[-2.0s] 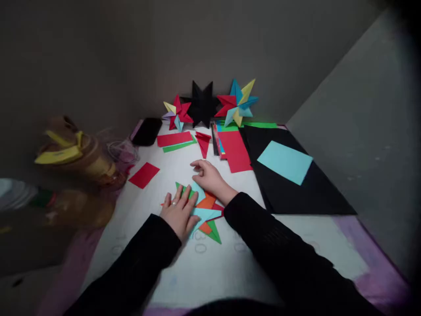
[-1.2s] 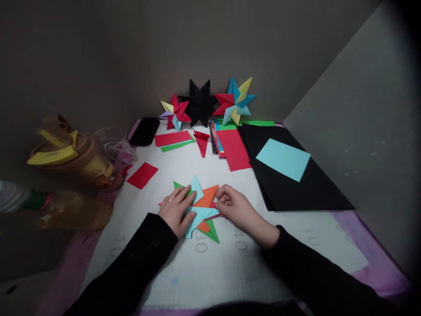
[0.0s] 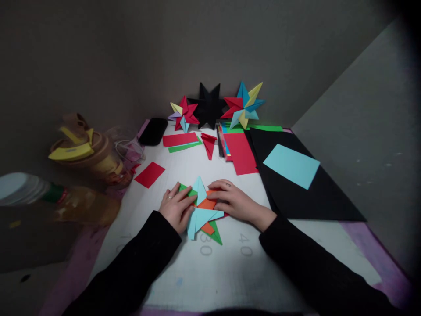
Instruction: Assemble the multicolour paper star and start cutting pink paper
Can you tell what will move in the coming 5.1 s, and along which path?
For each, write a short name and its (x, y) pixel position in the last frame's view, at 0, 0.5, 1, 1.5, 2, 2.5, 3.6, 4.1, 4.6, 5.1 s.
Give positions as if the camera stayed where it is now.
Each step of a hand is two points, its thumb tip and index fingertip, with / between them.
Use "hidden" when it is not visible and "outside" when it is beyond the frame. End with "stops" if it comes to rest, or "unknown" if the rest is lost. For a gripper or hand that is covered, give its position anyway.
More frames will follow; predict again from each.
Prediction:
partly assembled orange, green, blue and red paper star: (199, 209) (199, 208) (199, 208) (199, 209) (199, 207) (198, 208) (197, 208) (196, 208) (192, 216) (190, 219)
left hand: (190, 205)/(196, 196) (193, 209)/(197, 194) (195, 210)/(199, 196) (195, 210)/(199, 196) (196, 213)/(199, 197) (196, 212)/(200, 199) (194, 213)/(190, 183) (179, 227)/(173, 200) (199, 238)/(188, 216) (188, 236)/(196, 227)
right hand: (214, 204)/(207, 200) (213, 205)/(204, 188) (213, 204)/(204, 188) (219, 217)/(213, 208) (216, 227)/(208, 209) (218, 216)/(210, 207) (223, 186)/(216, 176) (222, 197)/(213, 189) (218, 197)/(212, 192) (209, 190)/(203, 192)

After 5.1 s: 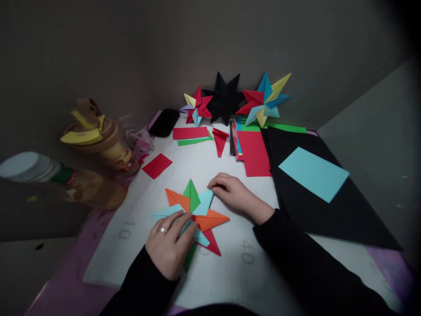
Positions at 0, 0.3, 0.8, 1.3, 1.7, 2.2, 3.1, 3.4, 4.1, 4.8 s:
partly assembled orange, green, blue and red paper star: (192, 216) (191, 213) (190, 214) (191, 211) (192, 209) (190, 209) (190, 208) (190, 208) (194, 206) (197, 203)
left hand: (189, 233)/(198, 224) (178, 229)/(186, 219) (185, 249)/(184, 214) (185, 240)/(186, 216) (181, 233)/(185, 220) (184, 237)/(191, 217) (182, 229)/(189, 221) (186, 228)/(191, 216) (182, 208)/(193, 208) (195, 192)/(200, 190)
right hand: (215, 188)/(208, 190) (221, 211)/(217, 210) (218, 219)/(214, 215) (214, 215)/(210, 213) (219, 215)/(211, 211) (215, 213)/(207, 210) (213, 211)/(205, 210) (210, 224)/(207, 218) (208, 220)/(210, 221) (213, 206)/(212, 212)

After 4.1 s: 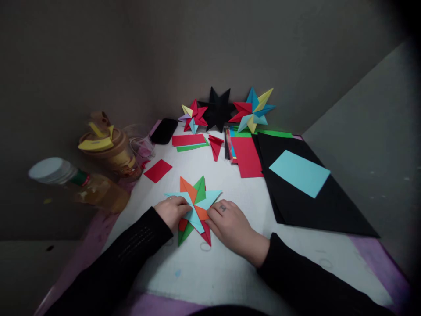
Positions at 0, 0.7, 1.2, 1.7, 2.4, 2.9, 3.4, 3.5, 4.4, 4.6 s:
left hand: (183, 209)/(193, 209) (194, 193)/(199, 192) (192, 196)/(199, 194) (194, 198)/(199, 193) (193, 209)/(198, 203) (194, 204)/(196, 202) (190, 207)/(191, 192) (177, 198)/(181, 189) (167, 195)/(152, 180) (164, 202)/(151, 191)
right hand: (208, 218)/(209, 219) (211, 205)/(211, 211) (207, 207)/(204, 209) (203, 211)/(194, 206) (207, 209)/(195, 206) (209, 185)/(200, 181) (197, 209)/(189, 202) stops

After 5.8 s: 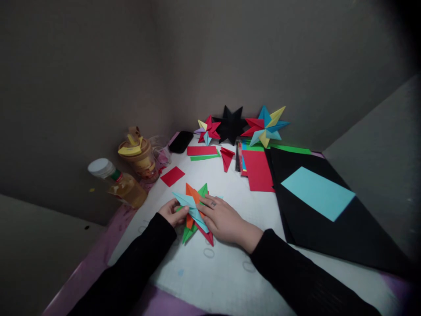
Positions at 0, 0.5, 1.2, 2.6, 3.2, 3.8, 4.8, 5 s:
partly assembled orange, green, blue and red paper star: (197, 212) (200, 208) (214, 206) stops
folded red paper star point: (227, 157) (227, 157) (227, 157) (227, 157) (227, 157) (227, 157) (202, 175) (190, 197)
left hand: (190, 207)/(187, 204) (196, 205)/(190, 198) (209, 208)/(215, 195) (210, 220)/(215, 192) (212, 230)/(208, 188) (214, 170)/(209, 160) (198, 170)/(195, 169) (192, 187)/(191, 172)
right hand: (204, 217)/(195, 207) (208, 216)/(200, 204) (231, 215)/(213, 203) (225, 215)/(210, 200) (217, 226)/(211, 204) (215, 231)/(210, 205) stops

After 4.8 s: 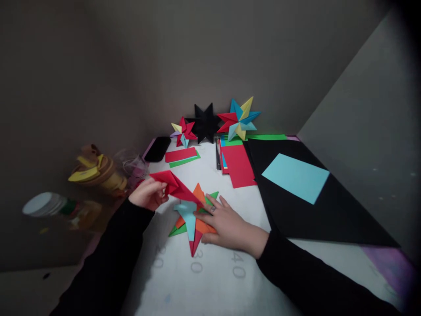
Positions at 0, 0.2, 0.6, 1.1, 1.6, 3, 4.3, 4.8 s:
folded red paper star point: (176, 186) (168, 211) (176, 225) (174, 220) (176, 224) (175, 221) (173, 219) (178, 220)
left hand: (169, 183)/(167, 181) (165, 203)/(166, 183) (168, 212)/(170, 205) (162, 210)/(162, 208) (163, 211)/(161, 214) (166, 207)/(165, 210) (170, 199)/(167, 200) (171, 199)/(171, 198)

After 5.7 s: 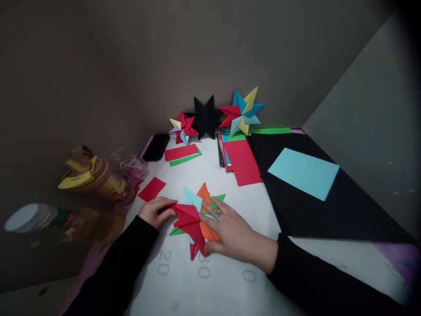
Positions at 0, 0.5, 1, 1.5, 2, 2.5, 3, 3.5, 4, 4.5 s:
left hand: (176, 210)/(179, 203) (178, 211)/(178, 205) (178, 211)/(178, 205) (179, 210)/(181, 200) (186, 206)/(189, 201) (187, 205)/(192, 201) (188, 204)/(192, 202) (188, 203)/(191, 200) (181, 199)/(183, 195) (183, 207)/(182, 206)

